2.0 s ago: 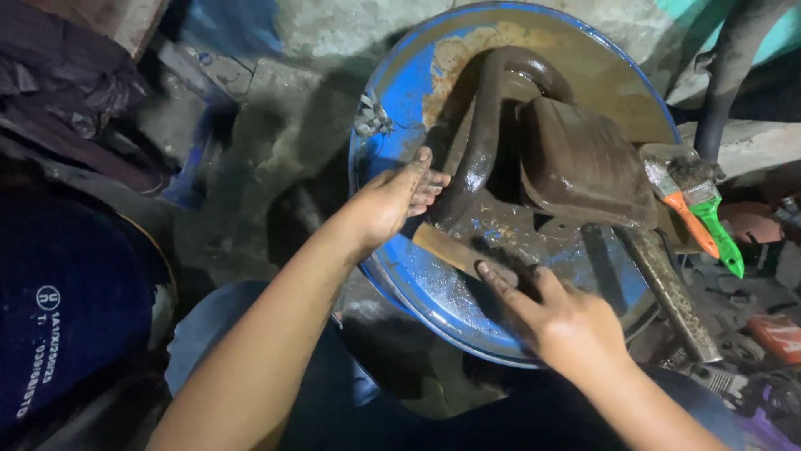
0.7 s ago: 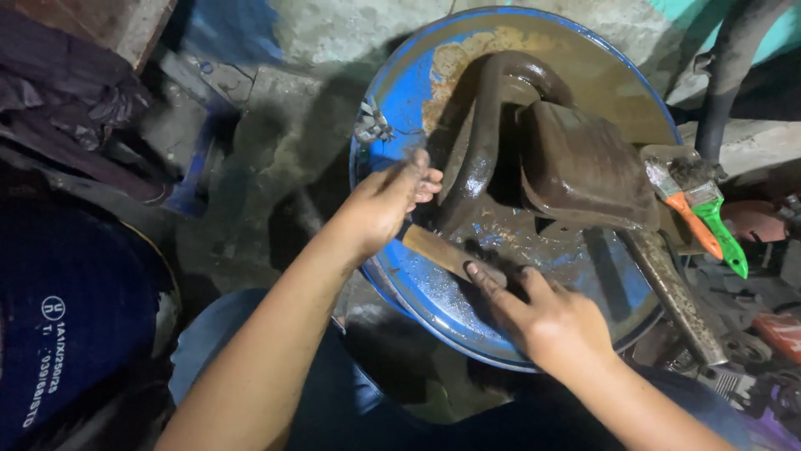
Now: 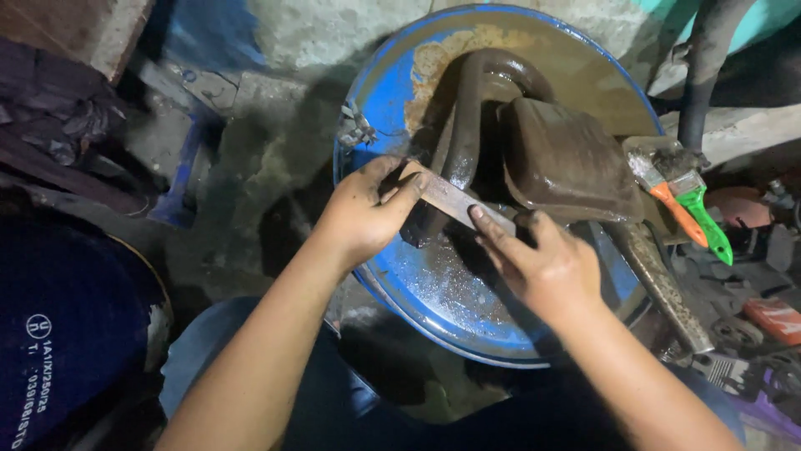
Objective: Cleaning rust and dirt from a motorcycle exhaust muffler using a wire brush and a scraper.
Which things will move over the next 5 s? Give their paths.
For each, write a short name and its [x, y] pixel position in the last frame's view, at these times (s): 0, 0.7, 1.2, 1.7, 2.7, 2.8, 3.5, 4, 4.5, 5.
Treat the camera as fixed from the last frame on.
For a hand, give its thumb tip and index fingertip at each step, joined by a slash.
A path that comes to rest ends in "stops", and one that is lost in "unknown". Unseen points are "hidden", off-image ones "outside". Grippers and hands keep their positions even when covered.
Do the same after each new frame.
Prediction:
wooden-handled wire brush: [471, 210] [447, 247] [450, 234] [450, 231] [450, 242] [447, 244] [468, 207] [479, 207] [489, 189] [476, 223]
left hand: [424, 176]/[409, 165] [412, 178]/[408, 161] [408, 175]/[398, 159] [415, 180]/[389, 146] [413, 184]/[394, 150] [414, 186]/[394, 153] [419, 188]/[398, 156] [423, 193]/[403, 161] [420, 190]/[406, 163] [420, 183]/[411, 163]
right hand: [489, 245]/[479, 226] [477, 268]/[463, 255] [478, 261]/[468, 254] [472, 254]/[470, 247] [472, 264]/[461, 251] [474, 261]/[465, 249] [485, 247]/[481, 231] [493, 242]/[487, 224] [506, 232]/[498, 212] [494, 255]/[492, 244]

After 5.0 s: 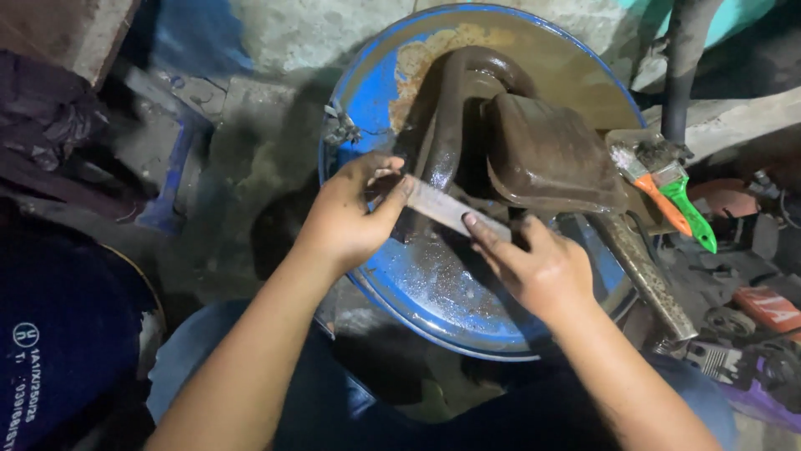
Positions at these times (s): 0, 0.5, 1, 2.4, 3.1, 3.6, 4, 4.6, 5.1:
wooden-handled wire brush: [463, 218] [449, 221] [470, 174] [464, 208] [461, 179] [460, 137] [445, 214] [455, 186] [455, 142]
left hand: [404, 178]/[396, 159] [400, 172]/[391, 157] [395, 166]/[383, 149] [398, 180]/[392, 148] [390, 181]/[386, 152] stops
right hand: [481, 250]/[479, 239] [463, 247]/[459, 232] [479, 214]/[471, 181] [472, 264]/[473, 208] [466, 234]/[469, 179] [470, 183]/[463, 143] [460, 259]/[450, 213] [460, 238]/[457, 193] [460, 189]/[457, 151]

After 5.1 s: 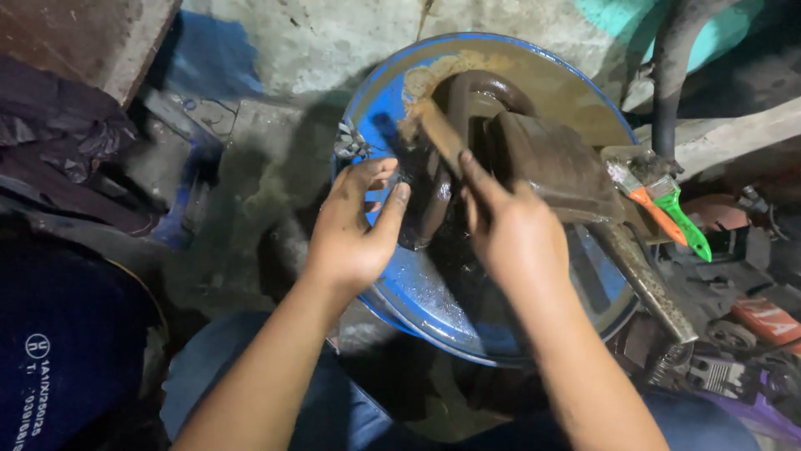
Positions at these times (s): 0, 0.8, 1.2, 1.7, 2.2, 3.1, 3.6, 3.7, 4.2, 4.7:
wooden-handled wire brush: [461, 157] [459, 145] [473, 220] [465, 148] [464, 193] [457, 174] [470, 219] [467, 225] [473, 180] [459, 181]
left hand: [403, 186]/[391, 166] [398, 189]/[387, 163] [401, 195]/[392, 160] [397, 186]/[379, 151] [397, 184]/[376, 145] [382, 175]/[364, 151] [375, 171]/[364, 149] [380, 173]/[369, 150] stops
right hand: [466, 200]/[462, 165] [465, 186]/[458, 151] [479, 266]/[479, 218] [470, 188]/[466, 148] [475, 235]/[471, 192] [470, 215]/[460, 180] [479, 267]/[476, 220] [474, 274]/[474, 228] [480, 221]/[474, 182] [472, 224]/[464, 186]

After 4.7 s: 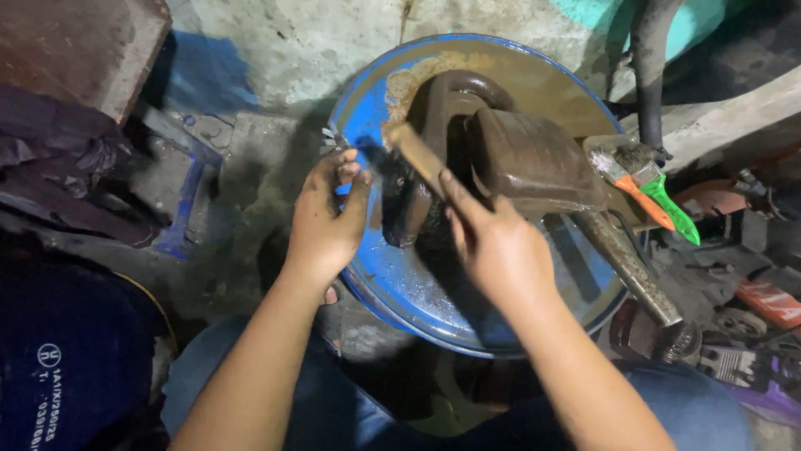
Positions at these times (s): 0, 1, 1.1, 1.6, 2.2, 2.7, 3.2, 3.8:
wooden-handled wire brush: [439, 175] [518, 242] [590, 225] [687, 243] [661, 225] [629, 214] [640, 218] [625, 225]
left hand: [361, 174]/[350, 156] [365, 178]/[359, 157] [368, 177]/[363, 158] [372, 177]/[370, 160] [382, 173]/[378, 158] [391, 172]/[382, 158] [389, 171]/[387, 158] [398, 176]/[399, 167]
right hand: [454, 217]/[445, 180] [536, 292]/[534, 246] [603, 281]/[607, 239] [714, 258]/[682, 247] [664, 249]/[662, 231] [635, 241]/[632, 223] [657, 233]/[648, 217] [655, 244]/[623, 222]

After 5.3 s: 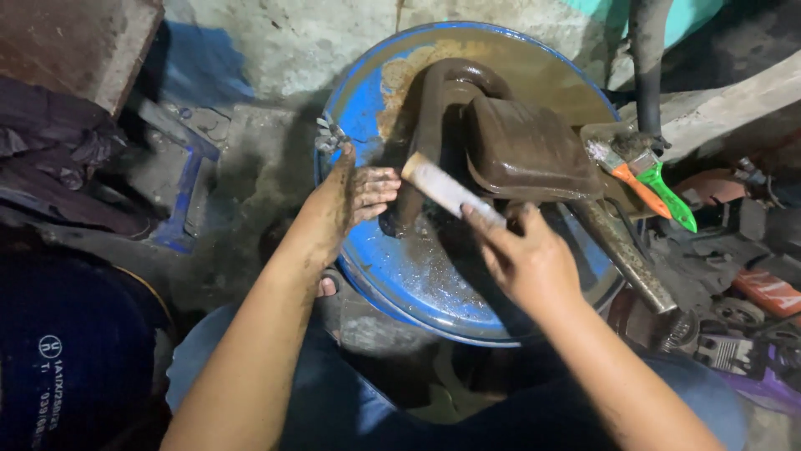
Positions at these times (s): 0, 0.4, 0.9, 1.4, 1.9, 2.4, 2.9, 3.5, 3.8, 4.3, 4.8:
wooden-handled wire brush: [466, 205] [466, 203] [473, 189] [474, 248] [454, 242] [450, 235] [444, 257] [435, 268] [432, 285] [438, 294] [484, 280]
left hand: [351, 147]/[394, 171] [353, 144]/[395, 171] [362, 162]/[393, 172] [387, 171]/[400, 169] [409, 196]/[401, 175] [406, 194]/[399, 177] [406, 194]/[401, 177] [405, 195]/[399, 180] [403, 194]/[397, 179] [406, 194]/[402, 181] [423, 213]/[416, 207]
right hand: [483, 244]/[473, 228] [484, 239]/[471, 219] [485, 227]/[478, 211] [481, 267]/[476, 241] [459, 220]/[444, 210] [450, 214]/[437, 206] [445, 235]/[435, 227] [422, 270]/[427, 253] [422, 283]/[427, 263] [440, 300]/[434, 280] [490, 290]/[484, 261]

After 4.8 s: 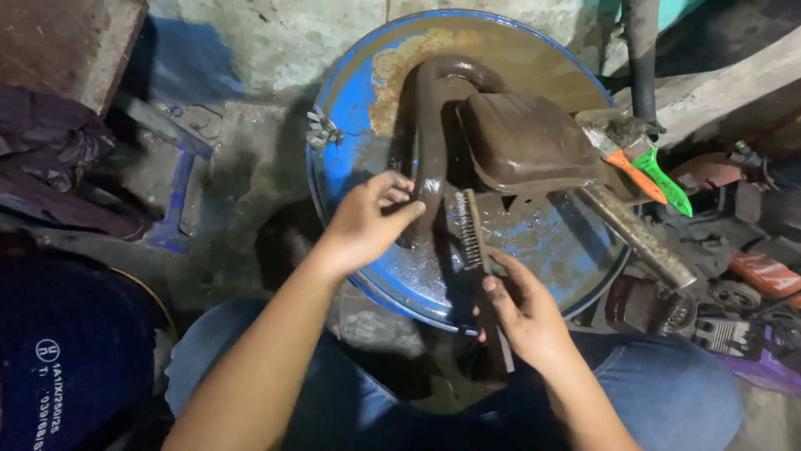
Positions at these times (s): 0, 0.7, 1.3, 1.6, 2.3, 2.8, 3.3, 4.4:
wooden-handled wire brush: [482, 269] [562, 259] [665, 200] [655, 204] [631, 188] [644, 184] [505, 218] [470, 221]
left hand: [419, 203]/[412, 198] [441, 223]/[425, 199] [413, 214]/[398, 195] [409, 207]/[397, 198] [408, 189]/[399, 195] [409, 190]/[400, 188] [389, 173]/[400, 183] [376, 147]/[396, 178]
right hand: [489, 279]/[481, 251] [572, 277]/[570, 237] [688, 228]/[681, 208] [675, 223]/[666, 209] [642, 215]/[638, 197] [658, 203]/[651, 188] [538, 253]/[523, 210] [497, 262]/[498, 248]

